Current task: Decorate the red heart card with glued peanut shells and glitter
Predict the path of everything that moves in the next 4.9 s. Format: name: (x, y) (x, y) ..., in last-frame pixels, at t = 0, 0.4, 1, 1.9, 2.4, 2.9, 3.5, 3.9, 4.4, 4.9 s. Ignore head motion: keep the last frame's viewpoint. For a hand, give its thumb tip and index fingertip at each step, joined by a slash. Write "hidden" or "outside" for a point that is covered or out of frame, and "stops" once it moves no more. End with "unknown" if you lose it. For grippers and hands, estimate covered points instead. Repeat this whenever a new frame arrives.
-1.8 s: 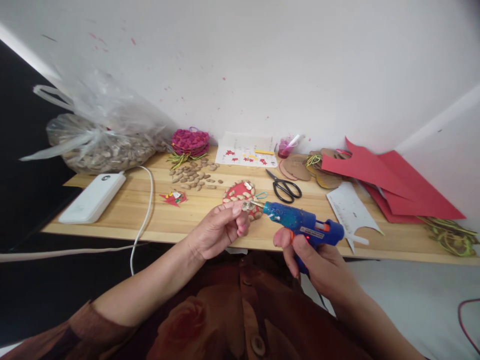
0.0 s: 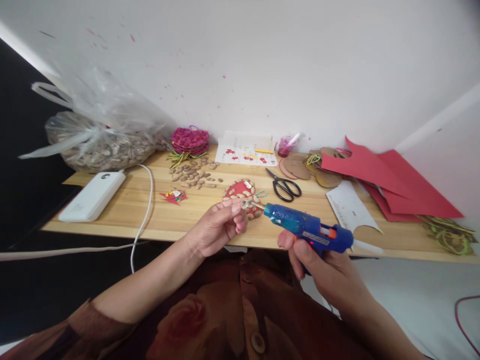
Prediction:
blue hot glue gun: (307, 229) (304, 233) (303, 233) (303, 233) (303, 233) (312, 211) (290, 189) (284, 186) stops
peanut shell half: (247, 205) (248, 204) (247, 204) (246, 205) (245, 205) (238, 195) (235, 185) hidden hidden hidden
left hand: (245, 205)/(234, 216) (245, 206)/(236, 214) (244, 206)/(235, 216) (243, 206)/(233, 217) (243, 205)/(231, 218) (238, 195)/(237, 193) (234, 187)/(234, 185) (235, 189)/(234, 188) stops
right hand: (293, 239)/(285, 249) (291, 242)/(292, 266) (289, 242)/(287, 260) (289, 243)/(284, 253) (287, 243)/(284, 255) (302, 218)/(291, 226) (287, 190)/(276, 197) (286, 187)/(273, 197) (282, 189)/(272, 199) (281, 191)/(273, 200)

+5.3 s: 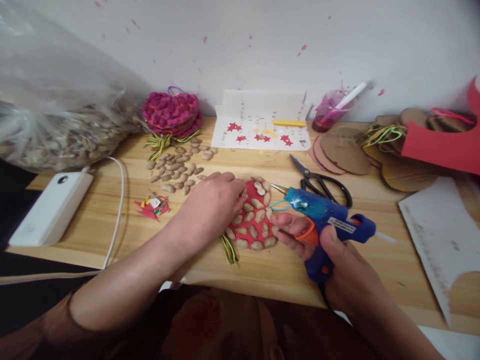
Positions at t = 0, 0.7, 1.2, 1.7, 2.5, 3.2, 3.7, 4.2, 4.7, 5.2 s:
left hand: (242, 196)/(238, 199) (231, 192)/(237, 192) (231, 211)/(251, 196) (235, 212)/(249, 201) (236, 210)/(246, 204) (236, 209)/(246, 205) (237, 208)/(246, 206) (239, 208)/(248, 204) (218, 205)/(243, 189) (225, 209)/(250, 199)

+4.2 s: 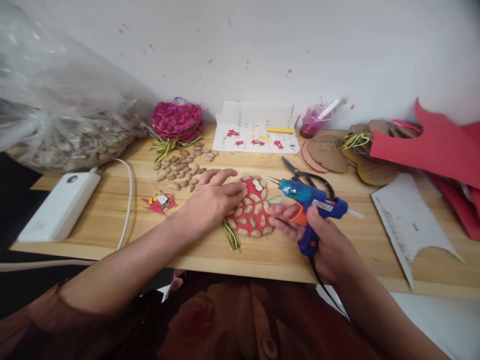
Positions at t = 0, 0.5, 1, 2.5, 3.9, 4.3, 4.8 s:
blue hot glue gun: (312, 201) (315, 202) (314, 201) (319, 200) (337, 230) (335, 238) (319, 249)
peanut shell half: (257, 185) (257, 185) (257, 185) (257, 184) (284, 234) (279, 240) (272, 248)
left hand: (240, 201)/(247, 198) (222, 199)/(244, 184) (228, 202)/(250, 193) (236, 188)/(250, 189) (293, 250)/(289, 240) (284, 256)/(293, 253) (264, 257)/(273, 252)
right hand: (309, 206)/(291, 216) (312, 206)/(293, 218) (311, 206)/(292, 218) (318, 203)/(297, 216) (296, 244)/(300, 236) (294, 255)/(298, 248) (284, 269)/(287, 259)

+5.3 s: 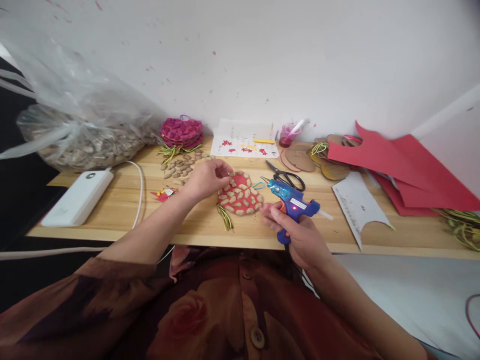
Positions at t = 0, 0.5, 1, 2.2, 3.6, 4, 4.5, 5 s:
blue hot glue gun: (292, 200) (298, 191) (300, 191) (300, 191) (305, 200) (308, 210) (314, 215) (304, 224)
peanut shell half: (231, 177) hidden hidden hidden (258, 199) (262, 202) (248, 199) (246, 211)
left hand: (230, 180)/(229, 175) (228, 183)/(231, 178) (233, 179)/(241, 180) (235, 178)/(242, 181) (257, 202)/(255, 194) (258, 207)/(260, 204) (247, 206)/(242, 195) (244, 215)/(243, 204)
right hand: (272, 208)/(274, 211) (280, 198)/(282, 201) (284, 199)/(284, 202) (283, 200)/(284, 203) (286, 207)/(276, 206) (288, 221)/(279, 220) (296, 225)/(284, 224) (280, 237)/(268, 233)

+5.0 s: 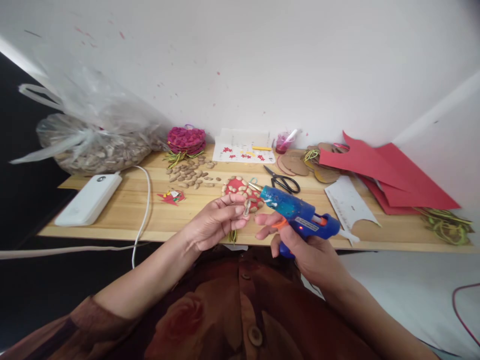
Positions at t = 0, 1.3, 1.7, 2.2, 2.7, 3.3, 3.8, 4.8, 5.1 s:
blue hot glue gun: (298, 214) (301, 216) (297, 225) stops
peanut shell half: (247, 207) (241, 204) (239, 212) (240, 215) stops
left hand: (247, 210)/(244, 201) (242, 205)/(238, 198) (238, 212)/(238, 205) (238, 215)/(239, 205) (236, 217)/(239, 205) stops
right hand: (278, 225)/(268, 224) (293, 227)/(275, 232) (291, 236)/(276, 246) (286, 235)/(276, 248) (285, 236)/(278, 251) (285, 236)/(279, 249) (285, 239)/(280, 254) (287, 234)/(278, 245) (285, 235)/(279, 248)

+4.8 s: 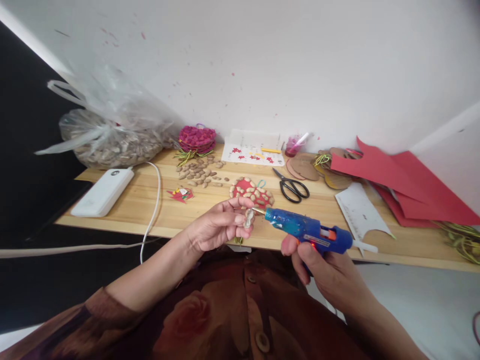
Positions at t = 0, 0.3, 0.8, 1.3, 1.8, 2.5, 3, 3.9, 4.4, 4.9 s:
blue hot glue gun: (307, 230) (305, 230) (305, 232) (304, 233) (304, 233) (309, 234) (300, 242) (301, 242) (301, 242) (302, 226)
peanut shell half: (249, 218) (249, 218) (247, 217) (247, 217) (247, 216) (246, 211) (246, 210) (245, 210) (245, 210) (241, 196)
left hand: (246, 220)/(251, 206) (245, 220)/(250, 207) (244, 219)/(248, 208) (244, 220)/(248, 207) (243, 219)/(248, 207) (243, 214)/(246, 202) (244, 212)/(244, 201) (243, 212)/(243, 202) (243, 212)/(243, 202) (240, 197)/(237, 188)
right hand: (297, 241)/(287, 251) (295, 241)/(288, 254) (293, 242)/(288, 256) (293, 243)/(289, 258) (293, 244)/(289, 258) (295, 245)/(289, 258) (287, 255)/(280, 262) (285, 257)/(290, 276) (285, 256)/(292, 277) (292, 234)/(285, 245)

